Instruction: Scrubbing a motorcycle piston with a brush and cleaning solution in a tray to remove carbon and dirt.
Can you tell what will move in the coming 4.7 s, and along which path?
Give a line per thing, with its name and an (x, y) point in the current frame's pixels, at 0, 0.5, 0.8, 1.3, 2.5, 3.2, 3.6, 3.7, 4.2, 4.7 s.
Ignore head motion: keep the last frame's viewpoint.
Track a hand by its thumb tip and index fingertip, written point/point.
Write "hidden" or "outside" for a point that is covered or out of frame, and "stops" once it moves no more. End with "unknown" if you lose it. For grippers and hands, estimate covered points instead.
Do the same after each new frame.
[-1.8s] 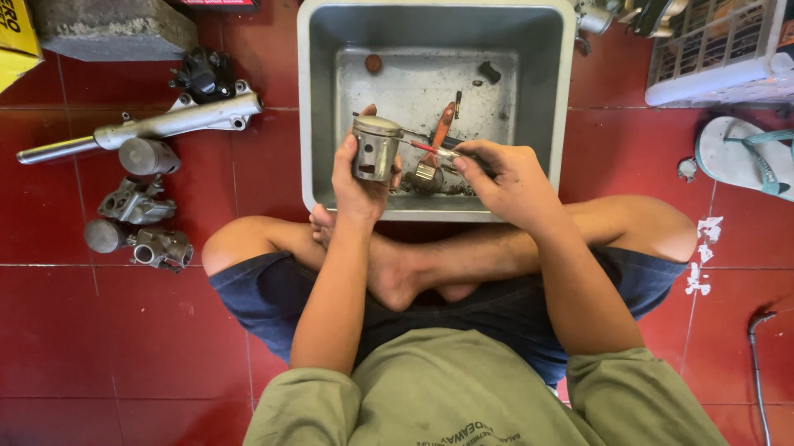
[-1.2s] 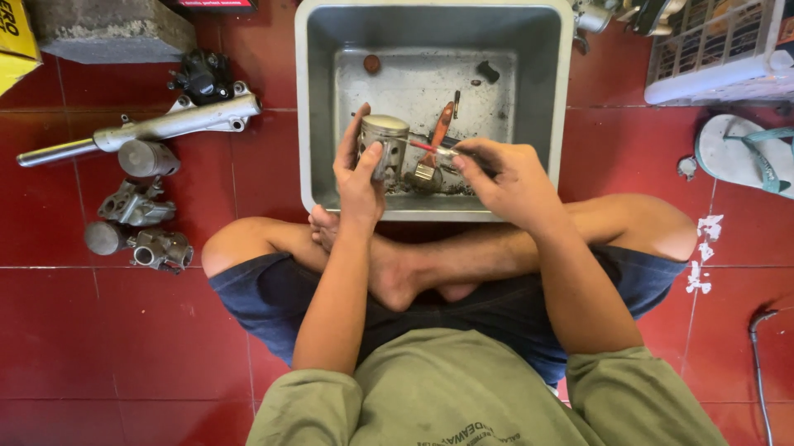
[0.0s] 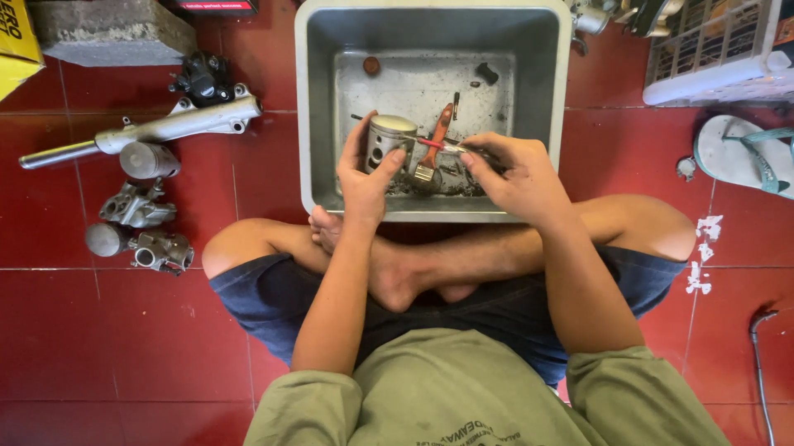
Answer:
metal motorcycle piston: (392, 144) (392, 144) (378, 145) (368, 158) (397, 162) (409, 166) (405, 167) (402, 169) stops
orange-handled brush: (434, 146) (434, 146) (434, 146) (434, 146) (421, 180) (438, 150) (439, 165) (437, 174) (431, 208) (440, 153)
thin red and metal scraper tool: (452, 147) (452, 147) (484, 135) (471, 134) (464, 117) stops
left hand: (408, 154)/(372, 115) (421, 159)/(373, 117) (369, 152)/(356, 126) (321, 144)/(362, 119) (376, 125)/(388, 145) (402, 133)/(403, 160) (400, 133)/(397, 157) (399, 132)/(398, 156) (391, 132)/(401, 155) (388, 132)/(399, 153)
right hand: (472, 156)/(462, 150) (476, 158)/(468, 151) (494, 147)/(494, 135) (480, 147)/(487, 134) (425, 174)/(428, 159) (424, 160)/(432, 151) (423, 169)/(429, 161) (424, 175)/(423, 166) (420, 193)/(421, 174) (433, 185)/(429, 166)

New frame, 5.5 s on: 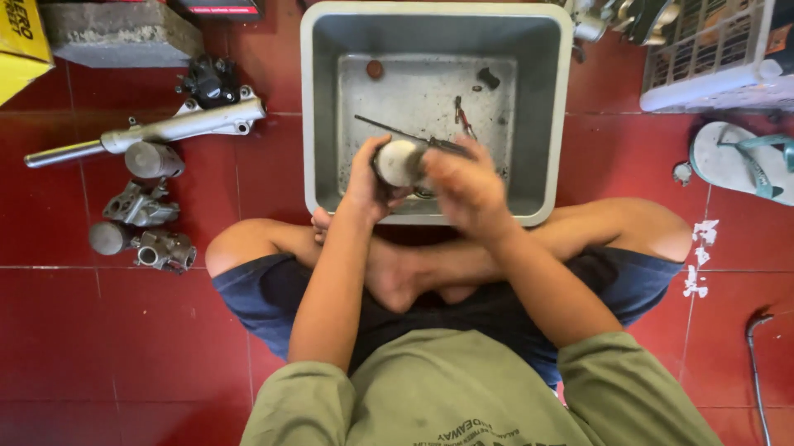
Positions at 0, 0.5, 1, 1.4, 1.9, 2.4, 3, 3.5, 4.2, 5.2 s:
metal motorcycle piston: (398, 164) (403, 162) (403, 163) (403, 163) (396, 153) (401, 148) (410, 153) (409, 155) (409, 154) (396, 160)
orange-handled brush: (434, 171) (426, 213) (425, 185) (423, 181) (425, 187) (485, 133) (462, 147) (460, 161) (463, 158) (454, 176)
left hand: (388, 131)/(401, 150) (399, 143)/(399, 140) (410, 149)/(405, 145) (410, 144)/(400, 146) (401, 136)/(389, 137) (410, 152)/(391, 124) (432, 169)/(405, 128) (433, 165)/(403, 138) (430, 162)/(403, 140) (398, 155)/(400, 123)
right hand: (430, 181)/(427, 164) (426, 184)/(428, 192) (433, 174)/(422, 168) (429, 174)/(419, 168) (429, 178)/(424, 169) (455, 140)/(482, 131) (440, 148)/(449, 141) (440, 153)/(449, 153) (441, 162)/(449, 155) (432, 161)/(439, 165)

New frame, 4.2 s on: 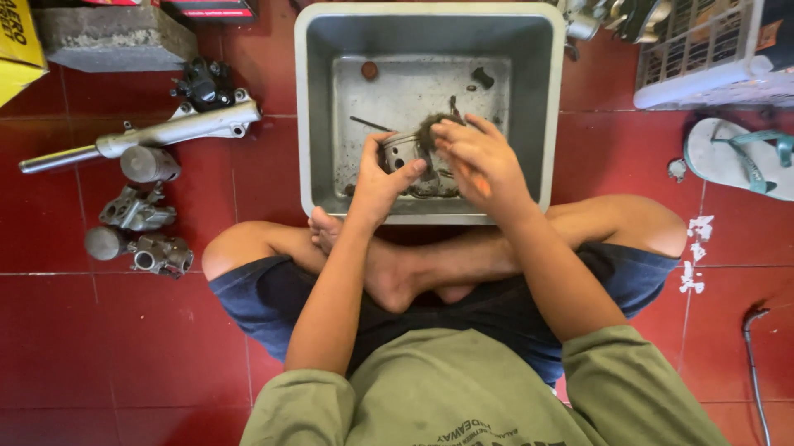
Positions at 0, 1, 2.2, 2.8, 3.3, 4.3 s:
orange-handled brush: (457, 159) (448, 177) (452, 181) (451, 180) (453, 180) (449, 165)
left hand: (424, 163)/(398, 141) (392, 156)/(394, 124) (386, 151)/(393, 127) (382, 140)/(398, 126) (382, 144)/(385, 133) (369, 138)/(401, 126)

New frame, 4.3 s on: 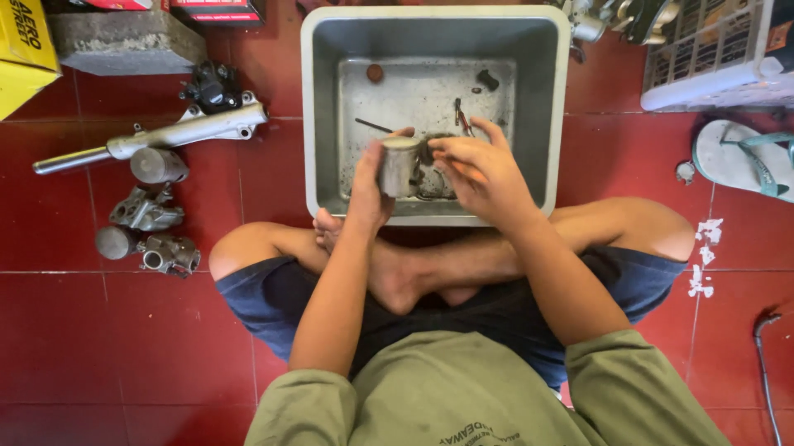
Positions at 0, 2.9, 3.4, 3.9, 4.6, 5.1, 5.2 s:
orange-handled brush: (453, 166) (444, 165) (445, 158) (431, 184) (444, 181) (454, 167) (431, 210)
left hand: (374, 140)/(406, 128) (395, 142)/(406, 131) (386, 143)/(404, 132) (372, 144)/(404, 132) (372, 138)/(405, 131) stops
right hand: (434, 163)/(445, 163) (443, 196)/(438, 169) (443, 185)/(443, 150) (449, 197)/(427, 191) (428, 188)/(435, 185) (441, 205)/(434, 181) (436, 208)/(418, 193)

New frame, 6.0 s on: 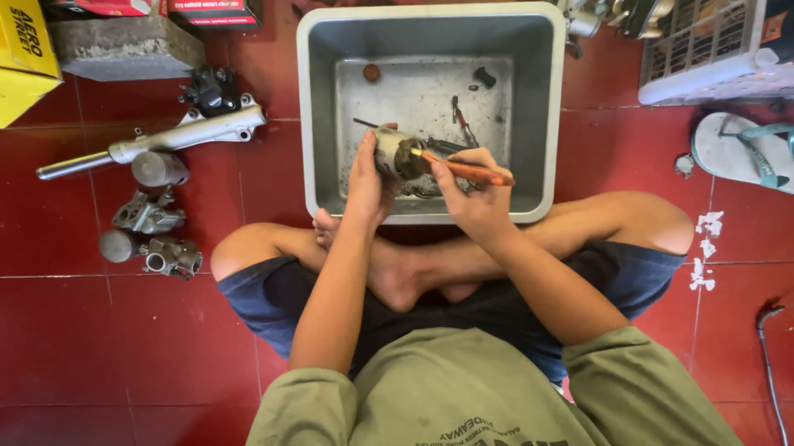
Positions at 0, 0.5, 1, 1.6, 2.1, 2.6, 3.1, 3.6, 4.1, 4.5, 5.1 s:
metal motorcycle piston: (397, 154) (399, 154) (396, 154) (394, 153) (402, 158) (395, 157) (388, 151) (388, 151) (388, 149) (395, 161) (380, 153)
orange-handled brush: (455, 167) (433, 176) (429, 176) (425, 176) (435, 177) (430, 181) (427, 182) (428, 181) (423, 182) stops
left hand: (369, 131)/(393, 124) (364, 130)/(389, 124) (366, 135)/(395, 124) (364, 131)/(394, 122) (370, 131)/(399, 121) (357, 131)/(388, 116) (357, 131)/(386, 115) (356, 135)/(383, 117) (354, 132)/(383, 114) (360, 138)/(380, 118) (351, 136)/(374, 116)
right hand: (433, 167)/(448, 164) (421, 177)/(425, 172) (411, 178)/(414, 169) (410, 174)/(414, 164) (414, 175)/(415, 163) (412, 180)/(409, 166) (412, 184)/(411, 167) (412, 186)/(410, 169) (408, 182)/(406, 168) (406, 187)/(405, 169) (413, 188)/(408, 172)

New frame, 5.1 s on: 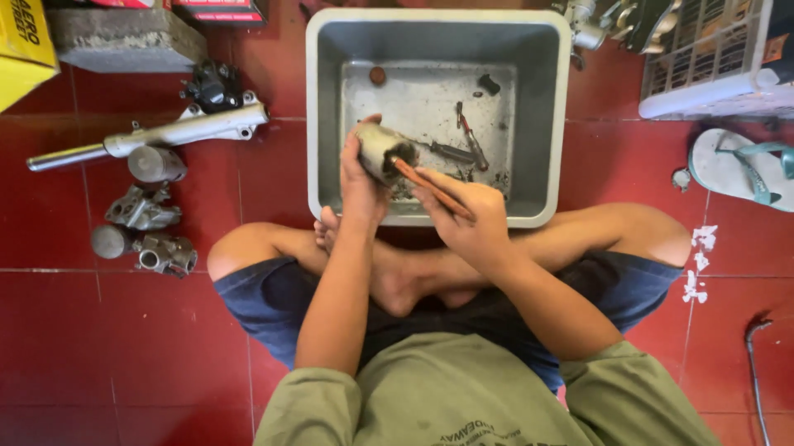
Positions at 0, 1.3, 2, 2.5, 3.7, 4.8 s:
metal motorcycle piston: (386, 152) (395, 178) (396, 162) (399, 160) (406, 152) (404, 247)
orange-handled brush: (429, 186) (469, 176) (483, 152) (465, 158) (505, 143) (452, 130)
left hand: (359, 133)/(381, 115) (383, 145)/(402, 146) (367, 131)/(396, 136) (365, 125)/(412, 130) (375, 120)/(396, 133) (416, 237)/(411, 233)
right hand: (420, 188)/(416, 172) (457, 167)/(464, 173) (483, 139)/(482, 146) (452, 155)/(458, 154) (501, 122)/(497, 127) (425, 155)/(450, 119)

